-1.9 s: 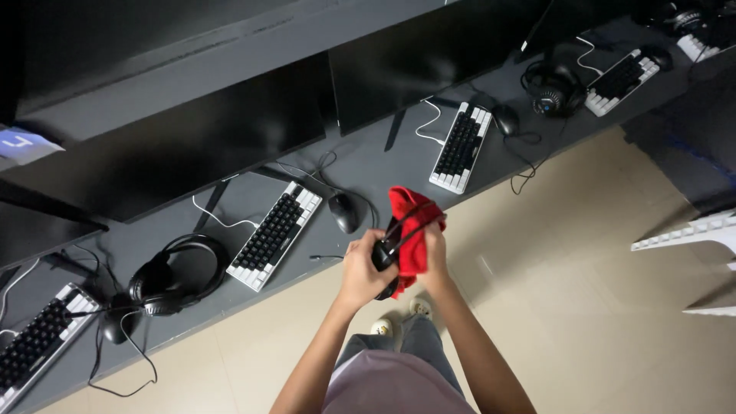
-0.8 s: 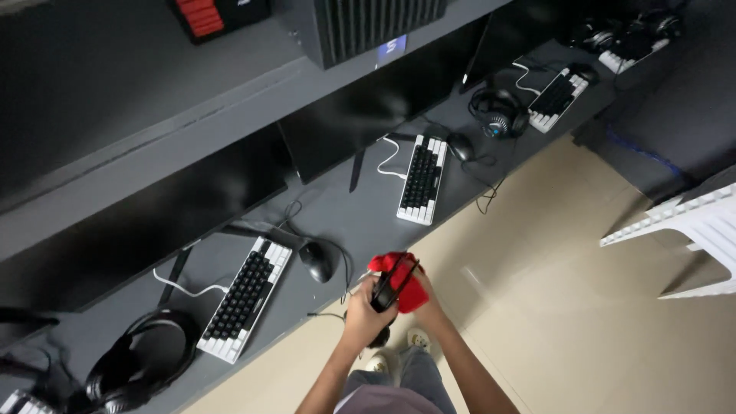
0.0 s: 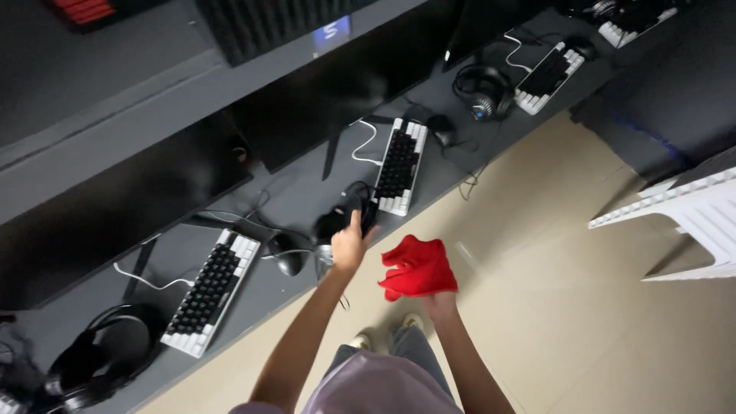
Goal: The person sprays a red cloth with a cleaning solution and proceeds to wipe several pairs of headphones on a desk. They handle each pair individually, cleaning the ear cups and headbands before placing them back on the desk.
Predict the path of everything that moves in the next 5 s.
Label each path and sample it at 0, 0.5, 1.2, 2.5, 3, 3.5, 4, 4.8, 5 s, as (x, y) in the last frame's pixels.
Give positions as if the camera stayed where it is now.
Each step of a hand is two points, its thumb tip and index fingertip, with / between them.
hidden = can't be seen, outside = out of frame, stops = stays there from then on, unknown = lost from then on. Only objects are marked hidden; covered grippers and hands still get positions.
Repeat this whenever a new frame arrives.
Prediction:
red cloth: (419, 268) (452, 247) (445, 245) (403, 234) (416, 228) (439, 239) (439, 234) (477, 222) (458, 237)
black headphones: (346, 219) (353, 203) (291, 268) stops
black headphones: (482, 92) (482, 92) (379, 141) (373, 204) (381, 205) (418, 221) (457, 238) (427, 215) (410, 212)
left hand: (377, 227)/(356, 212) (369, 222)/(351, 200) (376, 166)/(376, 163) (377, 224)/(379, 225) (376, 218)/(395, 208) (425, 236)/(421, 234) (434, 266)/(427, 267) (464, 239)/(442, 211) (431, 229)/(424, 219)
right hand: (440, 258)/(424, 245) (455, 245)/(451, 226) (473, 242)/(457, 227) (406, 246)/(401, 232) (428, 266)/(414, 256) (431, 207)/(415, 192) (435, 215)/(424, 207) (455, 213)/(453, 213) (439, 230)/(436, 212)

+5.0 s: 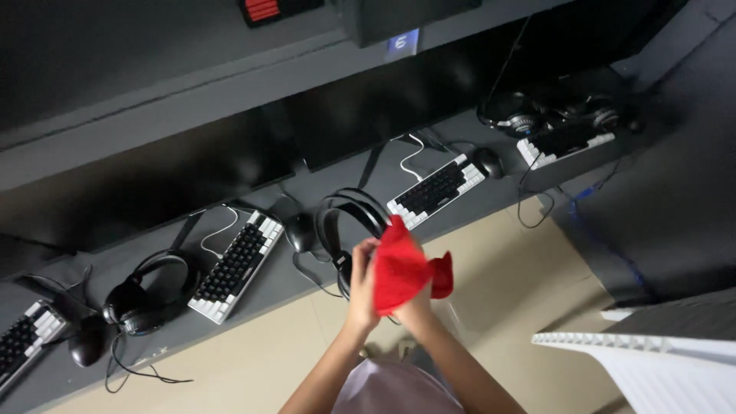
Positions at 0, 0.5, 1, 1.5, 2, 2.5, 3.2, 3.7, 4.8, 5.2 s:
red cloth: (403, 269) (408, 268) (408, 292) (400, 295) (427, 287) (441, 250) (379, 306) (407, 256) (390, 255) (393, 260)
black headphones: (351, 236) (361, 238) (396, 266) (379, 242) (388, 239) (351, 221) (391, 242) (373, 223) (381, 256) (377, 258)
left hand: (379, 255)/(378, 243) (387, 271)/(379, 253) (391, 274)/(382, 260) (372, 242)/(366, 241) (358, 241)/(374, 241) (327, 230)/(350, 227) (378, 250)/(364, 238) (367, 239)/(352, 236) (384, 282)/(376, 260) (385, 282)/(378, 260)
right hand: (384, 258)/(388, 239) (395, 230)/(376, 239) (391, 254)/(371, 248) (382, 288)/(384, 268) (445, 237)/(423, 235) (469, 241)/(448, 226) (390, 241)/(377, 238) (440, 246)/(421, 234) (385, 275)/(381, 250) (399, 247)/(390, 239)

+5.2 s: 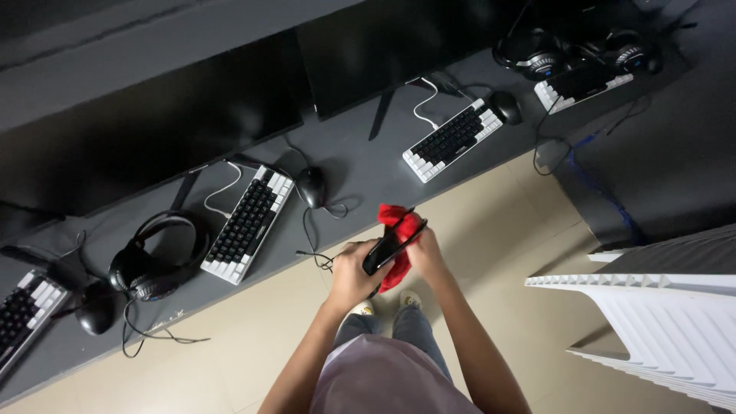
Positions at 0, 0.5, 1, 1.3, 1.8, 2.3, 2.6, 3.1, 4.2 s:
red cloth: (397, 241) (399, 227) (434, 231) (442, 230) (455, 216) (459, 207) (458, 202) (493, 194) (418, 182)
black headphones: (389, 246) (377, 239) (398, 208) (397, 194) (287, 196) stops
black headphones: (528, 53) (528, 53) (528, 53) (528, 53) (528, 53) (528, 53) (528, 53) (413, 88) (423, 105)
left hand: (389, 265)/(383, 242) (399, 264)/(384, 244) (401, 220)/(387, 201) (404, 208)/(397, 182) (394, 192)/(382, 169) (457, 177)/(454, 170) (470, 166)/(466, 161) (426, 120)/(409, 103) (395, 160)/(388, 160)
right hand: (404, 228)/(394, 219) (407, 231)/(394, 226) (465, 221)/(451, 209) (471, 215)/(455, 205) (478, 208)/(456, 199) (465, 221)/(460, 211) (467, 215)/(466, 191) (518, 192)/(506, 175) (414, 214)/(416, 168)

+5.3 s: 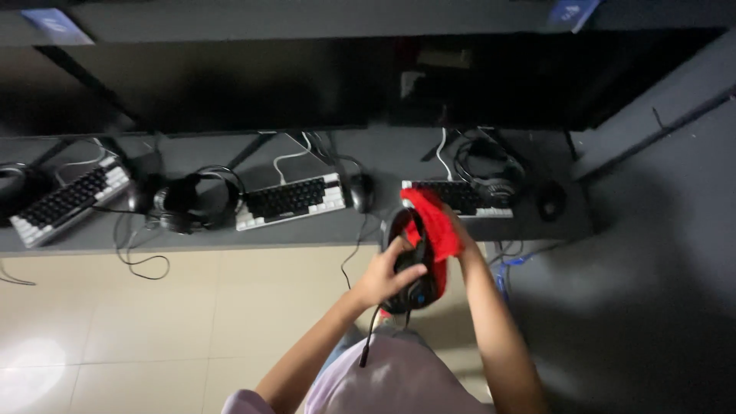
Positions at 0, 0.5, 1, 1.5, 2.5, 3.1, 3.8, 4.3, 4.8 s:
red cloth: (435, 236) (430, 287) (463, 256) (429, 236) (408, 262) (461, 251) (405, 252) (415, 262) (416, 238)
black headphones: (408, 262) (382, 226) (416, 189) (419, 183) (397, 228) (405, 220) (410, 215) (402, 212) (388, 234)
left hand: (421, 267)/(411, 248) (385, 257)/(383, 241) (413, 248)/(400, 217) (393, 236)/(401, 228) (355, 224)/(368, 219) (372, 225)/(391, 226) (387, 242)/(381, 226) (380, 235)/(369, 225) (397, 258)/(384, 244)
right hand: (421, 210)/(412, 198) (422, 259)/(409, 239) (478, 214)/(449, 220) (418, 239)/(424, 221) (415, 247)/(412, 247) (489, 236)/(478, 225) (397, 232)/(391, 222) (437, 256)/(426, 241) (405, 257)/(407, 233)

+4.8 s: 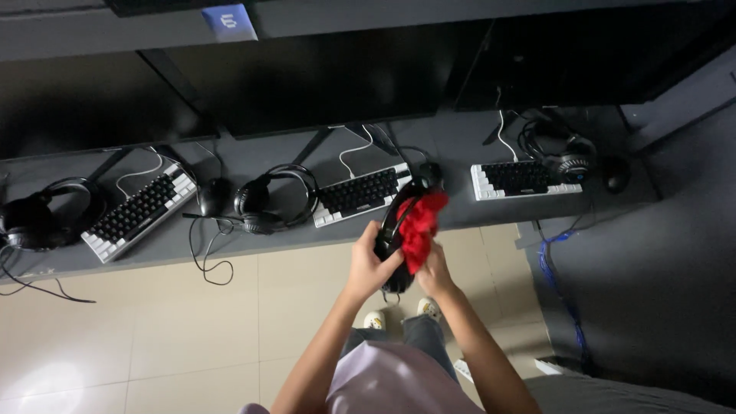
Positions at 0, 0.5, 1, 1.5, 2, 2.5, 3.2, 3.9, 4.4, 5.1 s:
red cloth: (421, 228) (410, 233) (414, 238) (429, 234) (432, 237) (413, 239) (464, 259) (505, 235) (445, 196) (479, 200)
black headphones: (400, 236) (381, 232) (380, 237) (329, 236) (358, 201) (338, 187) (345, 194) stops
black headphones: (558, 145) (558, 145) (558, 145) (558, 145) (558, 145) (558, 145) (422, 163) (461, 169) (518, 161) (519, 263)
left hand: (403, 251)/(389, 237) (399, 266)/(389, 237) (401, 270)/(395, 245) (412, 248)/(403, 219) (409, 209)/(398, 190) (383, 214)/(380, 186) (453, 179)/(439, 177) (431, 186)/(430, 186) (420, 168)/(460, 186) (440, 266)/(459, 242)
right hand: (411, 248)/(411, 224) (413, 252)/(406, 231) (409, 250)/(404, 231) (433, 222)/(423, 212) (426, 234)/(418, 217) (439, 227)/(419, 217) (484, 248)/(472, 230) (509, 236)/(510, 222) (421, 234)/(425, 213) (502, 180)/(495, 167)

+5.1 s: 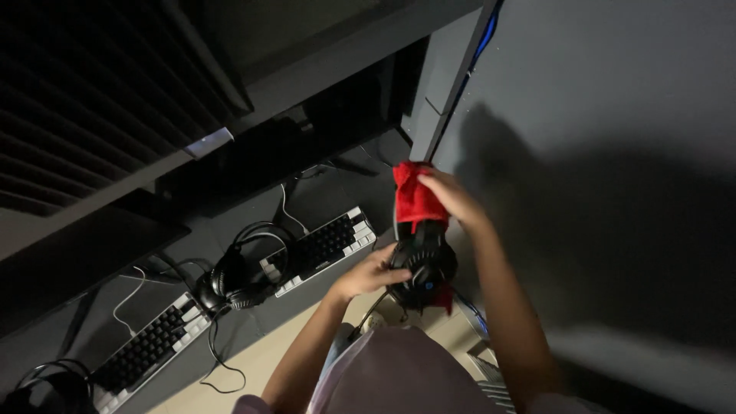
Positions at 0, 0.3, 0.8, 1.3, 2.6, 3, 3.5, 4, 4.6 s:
red cloth: (417, 201) (420, 218) (411, 264) (454, 223) (445, 262) (429, 279) (408, 273) (410, 284) (384, 226)
black headphones: (420, 251) (417, 235) (433, 201) (404, 195) (467, 225) (456, 249) (346, 244) (346, 219) (307, 192)
left hand: (408, 274)/(415, 245) (395, 285)/(409, 252) (384, 240)/(375, 207) (431, 238)/(420, 209) (430, 245)/(429, 229) (410, 234)/(404, 218) (376, 228)/(368, 207) (349, 217)/(372, 219) (352, 206)/(345, 188)
right hand: (427, 177)/(417, 168) (436, 186)/(425, 185) (443, 219)/(439, 221) (439, 222)/(440, 213) (465, 242)/(452, 232) (437, 264)/(429, 238) (406, 259)/(404, 231) (439, 217)/(416, 211) (387, 237)/(380, 237)

